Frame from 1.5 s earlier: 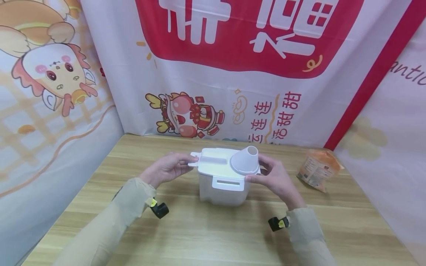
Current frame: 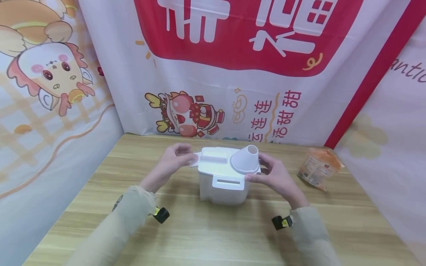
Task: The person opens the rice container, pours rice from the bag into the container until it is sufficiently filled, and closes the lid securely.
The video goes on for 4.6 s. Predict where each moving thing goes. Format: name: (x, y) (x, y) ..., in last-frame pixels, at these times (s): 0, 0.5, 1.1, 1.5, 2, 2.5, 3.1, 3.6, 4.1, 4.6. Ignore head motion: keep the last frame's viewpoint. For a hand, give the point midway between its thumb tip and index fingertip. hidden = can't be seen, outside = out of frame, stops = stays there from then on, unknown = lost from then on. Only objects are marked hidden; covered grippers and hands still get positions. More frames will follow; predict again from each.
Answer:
left hand: (193, 151) (217, 159) stops
right hand: (245, 163) (262, 165) (262, 171) (257, 169) stops

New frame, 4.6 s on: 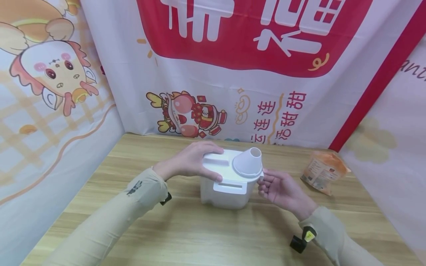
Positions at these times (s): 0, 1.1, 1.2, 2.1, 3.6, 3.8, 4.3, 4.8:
left hand: (220, 165) (220, 164) (219, 165) (219, 165) (218, 165) (217, 161) (215, 156) (215, 157)
right hand: (258, 171) (262, 172) (262, 172) (265, 172) (254, 180) (251, 179) (249, 180) (245, 180)

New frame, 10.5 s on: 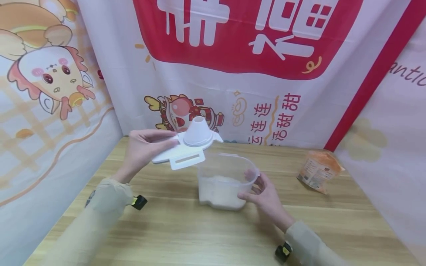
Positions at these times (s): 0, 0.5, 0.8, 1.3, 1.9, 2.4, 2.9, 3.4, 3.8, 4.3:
white container lid with spout: (186, 145) (153, 147) (146, 153) (151, 167) (156, 177) (154, 181) stops
left hand: (171, 137) (138, 141) (132, 148) (139, 162) (146, 170) (147, 176) (147, 176) (147, 176) (147, 176) (145, 169)

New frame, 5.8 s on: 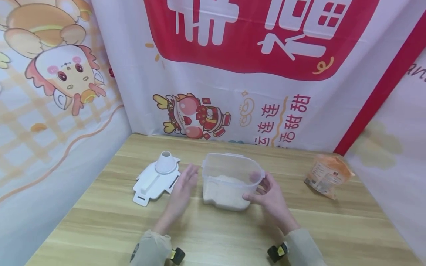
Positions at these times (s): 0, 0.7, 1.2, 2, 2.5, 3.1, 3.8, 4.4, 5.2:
left hand: (192, 168) (203, 172) (205, 171) stops
right hand: (246, 182) (246, 182) (246, 184) (245, 182) (262, 176) (316, 185) (336, 184) (336, 179) (332, 176)

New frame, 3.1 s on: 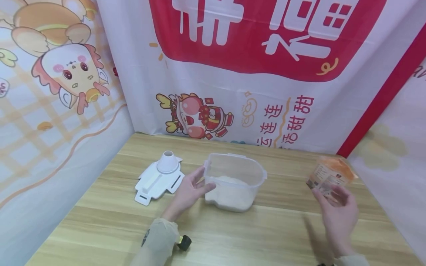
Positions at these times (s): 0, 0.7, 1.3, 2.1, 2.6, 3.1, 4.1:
orange rice bag: (331, 177) (331, 177) (332, 177) (332, 177) (332, 177) (331, 176) (318, 175)
right hand: (319, 187) (338, 187) (339, 181) (335, 178) (332, 179) (330, 180) (326, 172)

